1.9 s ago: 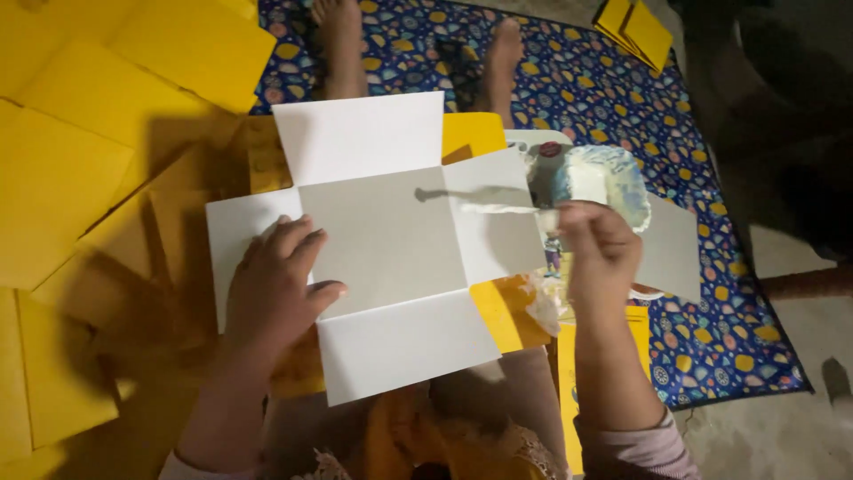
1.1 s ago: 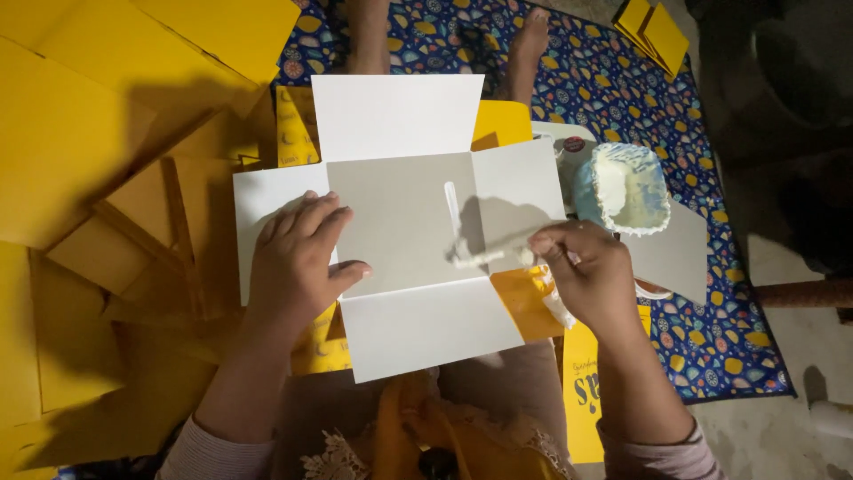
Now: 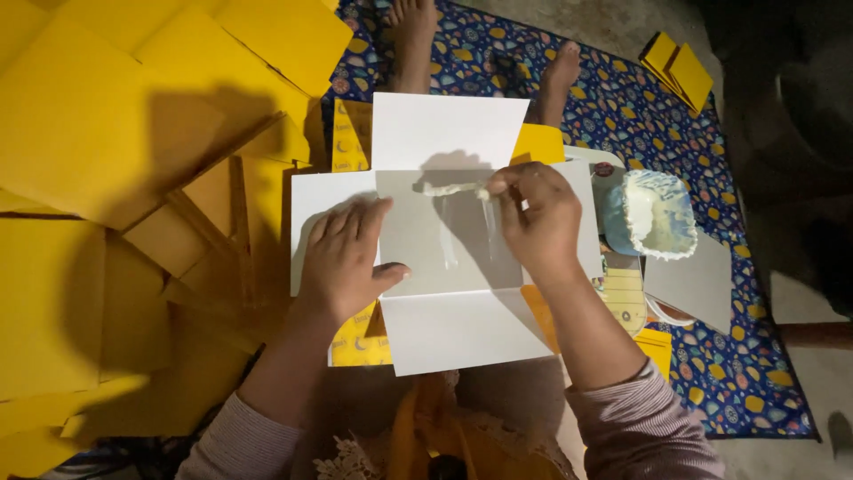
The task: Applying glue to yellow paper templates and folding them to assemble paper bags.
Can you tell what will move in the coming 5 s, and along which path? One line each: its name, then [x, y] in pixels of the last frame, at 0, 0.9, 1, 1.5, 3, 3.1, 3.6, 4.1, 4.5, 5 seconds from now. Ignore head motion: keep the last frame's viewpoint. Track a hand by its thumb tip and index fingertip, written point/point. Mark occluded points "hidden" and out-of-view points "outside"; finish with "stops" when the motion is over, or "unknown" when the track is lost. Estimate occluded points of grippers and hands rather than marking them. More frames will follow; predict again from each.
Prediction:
glue-coated applicator brush: [467, 188] [430, 184] [433, 175] [474, 253] [545, 223] [536, 199] [547, 221] [606, 236] [677, 233] [694, 250]
left hand: [402, 273]/[387, 201] [408, 290]/[383, 188] [408, 289]/[383, 188] [405, 286]/[383, 188] [406, 286]/[388, 195] [409, 287]/[388, 196] [408, 287]/[386, 195] [407, 288]/[387, 196] [402, 284]/[395, 216] [396, 291]/[394, 218]
right hand: [497, 181]/[493, 190] [455, 154]/[453, 153] [458, 149]/[452, 150] [503, 256]/[496, 254] [572, 218]/[565, 219] [564, 197]/[557, 199] [575, 213]/[571, 212] [628, 241]/[625, 241] [691, 258]/[701, 229] [689, 259]/[699, 243]

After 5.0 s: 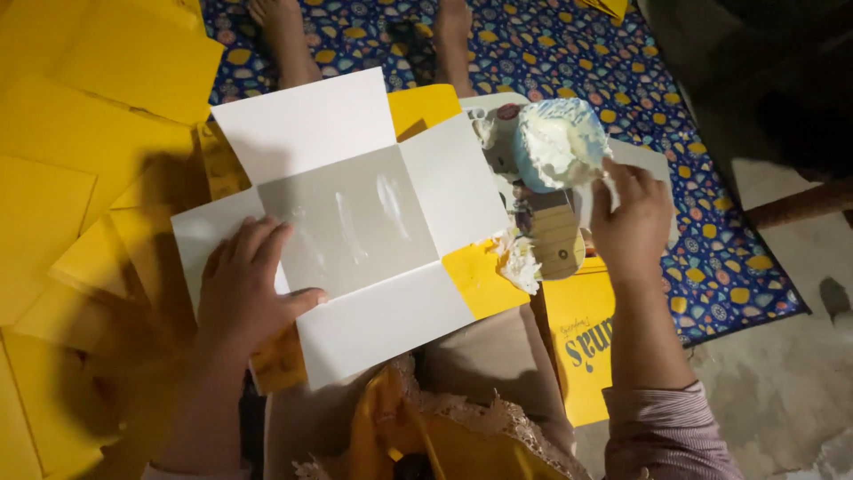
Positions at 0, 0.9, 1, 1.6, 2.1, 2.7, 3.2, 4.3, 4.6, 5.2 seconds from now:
yellow paper bag with white-lined flaps: [349, 223] [349, 223] [350, 220] [347, 224] [351, 227] [343, 229] [351, 225] [345, 227] [355, 226] [355, 255]
left hand: [318, 296]/[287, 226] [319, 296]/[284, 226] [322, 295]/[289, 226] [329, 294]/[292, 224] [330, 292]/[293, 218] [329, 295]/[294, 223] [192, 266]/[173, 234] [370, 255]/[344, 197] [368, 266]/[352, 191] [372, 262]/[352, 218]
right hand: [599, 180]/[602, 161] [623, 180]/[620, 169] [561, 199]/[547, 189] [377, 212]/[366, 159] [357, 234]/[350, 174] [359, 262]/[345, 197] [360, 241]/[342, 190] [362, 245]/[350, 175] [367, 220]/[365, 170] [612, 196]/[624, 168]

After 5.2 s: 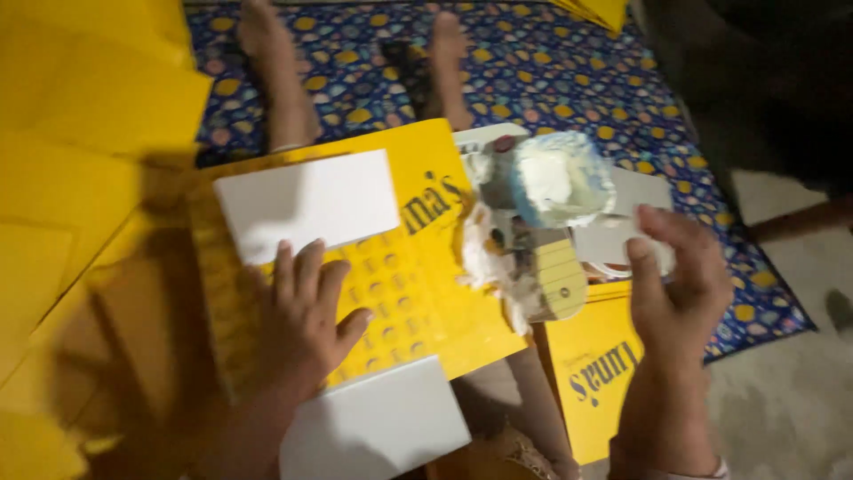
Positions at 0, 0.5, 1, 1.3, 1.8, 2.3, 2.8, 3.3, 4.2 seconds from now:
glue-coated applicator brush: [609, 220] [611, 220] [610, 210] [573, 211] [429, 221] [407, 171] [388, 158] [287, 179] [262, 242]
left hand: [367, 313]/[345, 268] [373, 321]/[352, 259] stops
right hand: [619, 250]/[632, 223] [622, 224]/[626, 220] [650, 206]/[647, 209] [622, 218]/[618, 219] [458, 213]/[454, 215] [433, 149]/[436, 164] [414, 146]/[411, 153] [309, 166]/[307, 171] [288, 233]/[296, 240]

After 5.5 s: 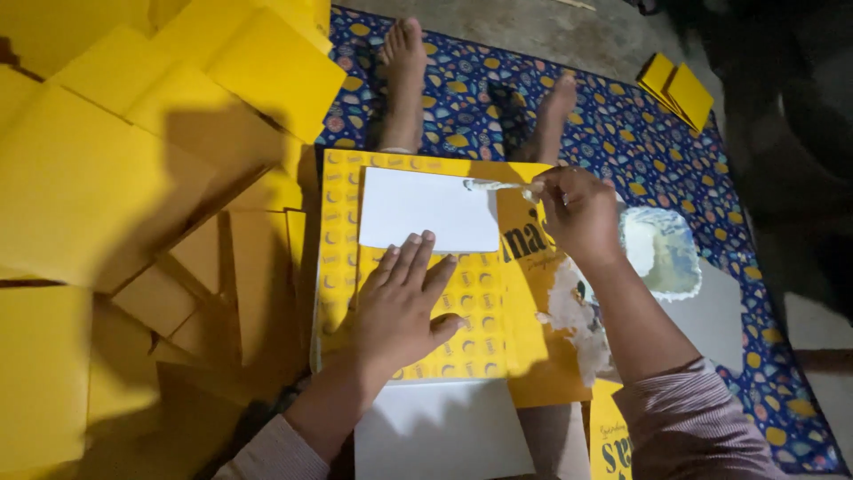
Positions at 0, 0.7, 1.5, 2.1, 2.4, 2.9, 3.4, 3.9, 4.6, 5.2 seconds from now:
glue-coated applicator brush: [510, 185] [533, 261] [678, 249] [692, 309] stops
yellow paper bag with white-lined flaps: [431, 315] [431, 315] [431, 315] [431, 315] [423, 323] [431, 310] [435, 308] [425, 311] [432, 266] [431, 258]
left hand: [461, 319]/[450, 261] [463, 324]/[452, 265] [460, 322]/[448, 263] [457, 333]/[437, 289] [437, 345]/[422, 307] [429, 364]/[417, 335] [396, 294]/[400, 254] [404, 306]/[402, 249] [419, 264]/[401, 208] [435, 289]/[442, 249]
right hand: [537, 187]/[539, 186] [566, 266]/[565, 266] [673, 234]/[673, 230] [558, 270]/[577, 235] [435, 195]/[448, 180] [428, 251]/[437, 276] [408, 294]/[421, 257] [425, 304]/[448, 237] [486, 283]/[484, 226] [685, 315]/[750, 297]

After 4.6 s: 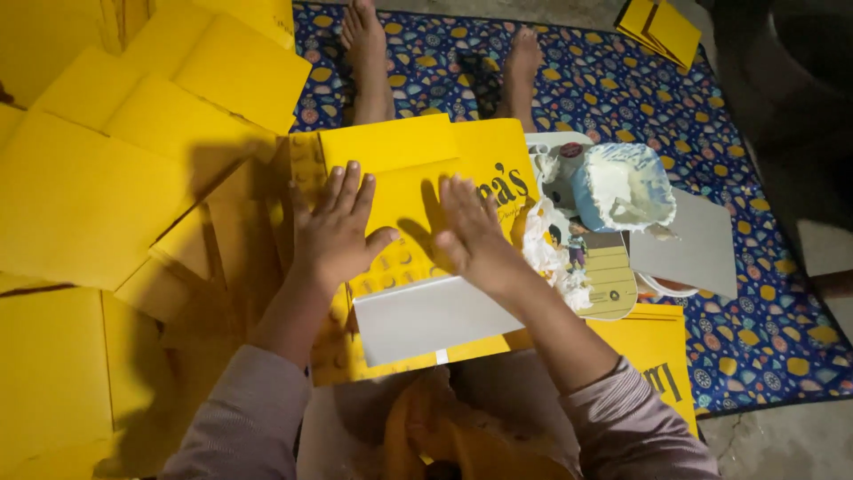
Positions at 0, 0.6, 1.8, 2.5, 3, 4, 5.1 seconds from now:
glue-coated applicator brush: [654, 231] [654, 231] [535, 285] [536, 333] [519, 346] [402, 364] [405, 369]
left hand: [394, 229]/[372, 179] [415, 251]/[417, 212] [425, 291]/[409, 210] [426, 286]/[407, 212] [409, 286]/[408, 207] stops
right hand: [445, 230]/[446, 181] [657, 238]/[717, 208] [566, 293]/[562, 293] [561, 344]/[554, 341] [548, 364]/[538, 355] [422, 370]/[411, 366] [438, 382]/[427, 380]

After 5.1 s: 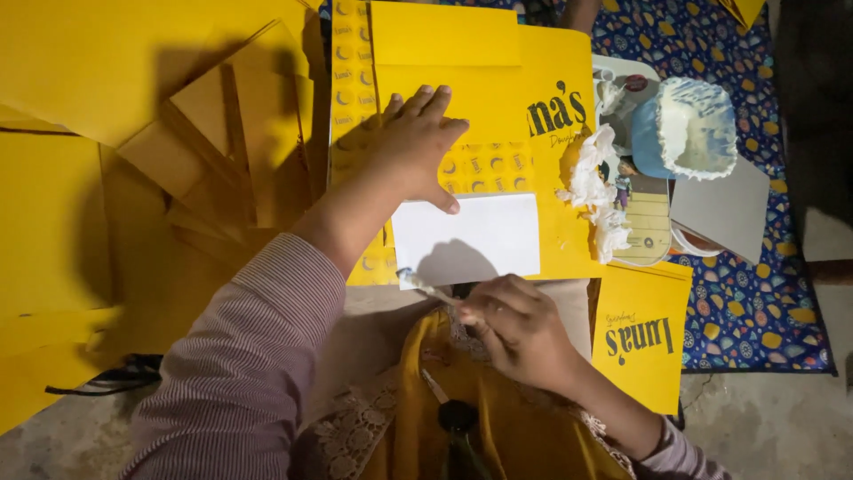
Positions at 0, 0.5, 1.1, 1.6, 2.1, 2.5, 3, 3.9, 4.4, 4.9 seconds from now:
glue-coated applicator brush: [440, 295] [518, 246] [571, 271] [577, 278] [489, 301] [683, 199] [465, 250] [740, 185] stops
left hand: [450, 210]/[465, 124] [448, 217]/[465, 123] [445, 218]/[465, 126] [444, 216]/[463, 125] [443, 217]/[457, 125] [450, 219]/[464, 132] [449, 208]/[468, 124] [447, 213]/[463, 131] [444, 181]/[459, 133] [440, 182]/[462, 126]
right hand: [475, 313]/[464, 309] [565, 282]/[557, 274] [597, 291]/[595, 283] [607, 301]/[604, 295] [518, 314]/[507, 318] [698, 239]/[694, 266] [506, 262]/[499, 268] [751, 200]/[738, 191] [616, 276]/[632, 262] [458, 343]/[466, 306]

